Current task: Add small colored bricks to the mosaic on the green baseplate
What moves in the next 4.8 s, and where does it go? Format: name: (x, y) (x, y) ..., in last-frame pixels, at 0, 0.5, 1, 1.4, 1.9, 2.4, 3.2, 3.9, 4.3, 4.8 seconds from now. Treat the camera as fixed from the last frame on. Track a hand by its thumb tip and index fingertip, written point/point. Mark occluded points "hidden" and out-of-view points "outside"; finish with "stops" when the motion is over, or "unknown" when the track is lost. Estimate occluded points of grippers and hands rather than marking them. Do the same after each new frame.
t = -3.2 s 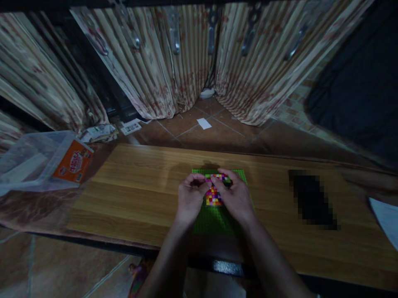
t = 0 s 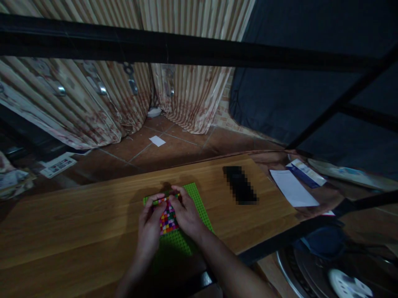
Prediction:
right hand: (172, 195)/(170, 187) (171, 198)/(166, 194) (170, 198)/(167, 192) (174, 206)/(175, 187) (174, 225)/(173, 193) stops

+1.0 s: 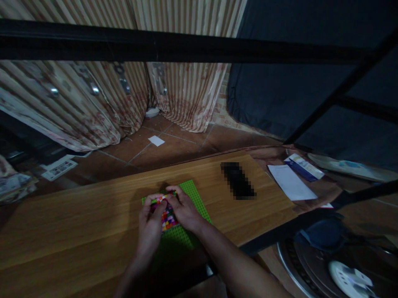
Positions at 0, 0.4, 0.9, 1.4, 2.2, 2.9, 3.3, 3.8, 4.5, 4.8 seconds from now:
right hand: (169, 195)/(166, 189) (173, 202)/(174, 184) (173, 220)/(172, 190) stops

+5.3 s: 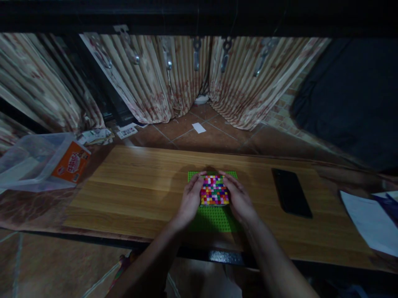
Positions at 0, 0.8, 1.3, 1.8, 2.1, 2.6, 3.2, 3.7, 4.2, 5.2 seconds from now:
left hand: (203, 178)/(208, 175) (214, 178)/(210, 179) (209, 176)/(211, 177) (212, 176)/(211, 179) (213, 175)/(212, 178) (200, 172)/(206, 172) (200, 177)/(201, 175) (202, 178)/(203, 177) stops
right hand: (223, 178)/(220, 172) (215, 174)/(213, 178) (221, 172)/(214, 176) (225, 175)/(217, 174) (226, 174)/(216, 175) (232, 172)/(221, 174) (230, 172)/(223, 174) (228, 173)/(223, 176) (228, 176)/(225, 176) (225, 179)/(223, 177)

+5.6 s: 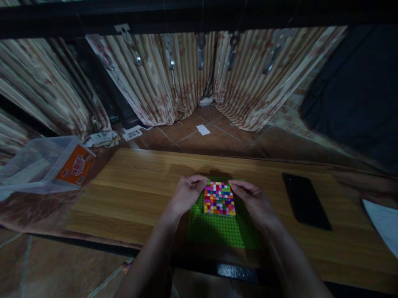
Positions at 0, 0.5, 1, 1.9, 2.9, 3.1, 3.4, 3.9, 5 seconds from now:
left hand: (209, 181)/(213, 183) (205, 178)/(211, 181) (210, 178)/(211, 185) (215, 181)/(219, 183) (201, 177)/(209, 178) (205, 180)/(210, 178) (210, 193)/(209, 178) (216, 204)/(216, 185) unknown
right hand: (231, 186)/(228, 183) (232, 186)/(229, 182) (233, 183)/(229, 181) (227, 183)/(222, 185) (234, 180)/(227, 180) (230, 184)/(228, 177) (226, 200)/(227, 175) (225, 203)/(225, 176) (222, 200)/(223, 177)

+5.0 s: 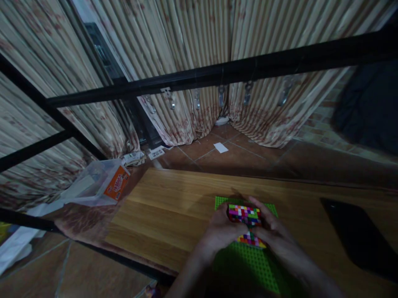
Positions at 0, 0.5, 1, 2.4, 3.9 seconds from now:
right hand: (250, 226)/(249, 199) (249, 225)/(247, 199) (250, 224)/(248, 198) (246, 227)/(248, 198) (244, 210)/(243, 193)

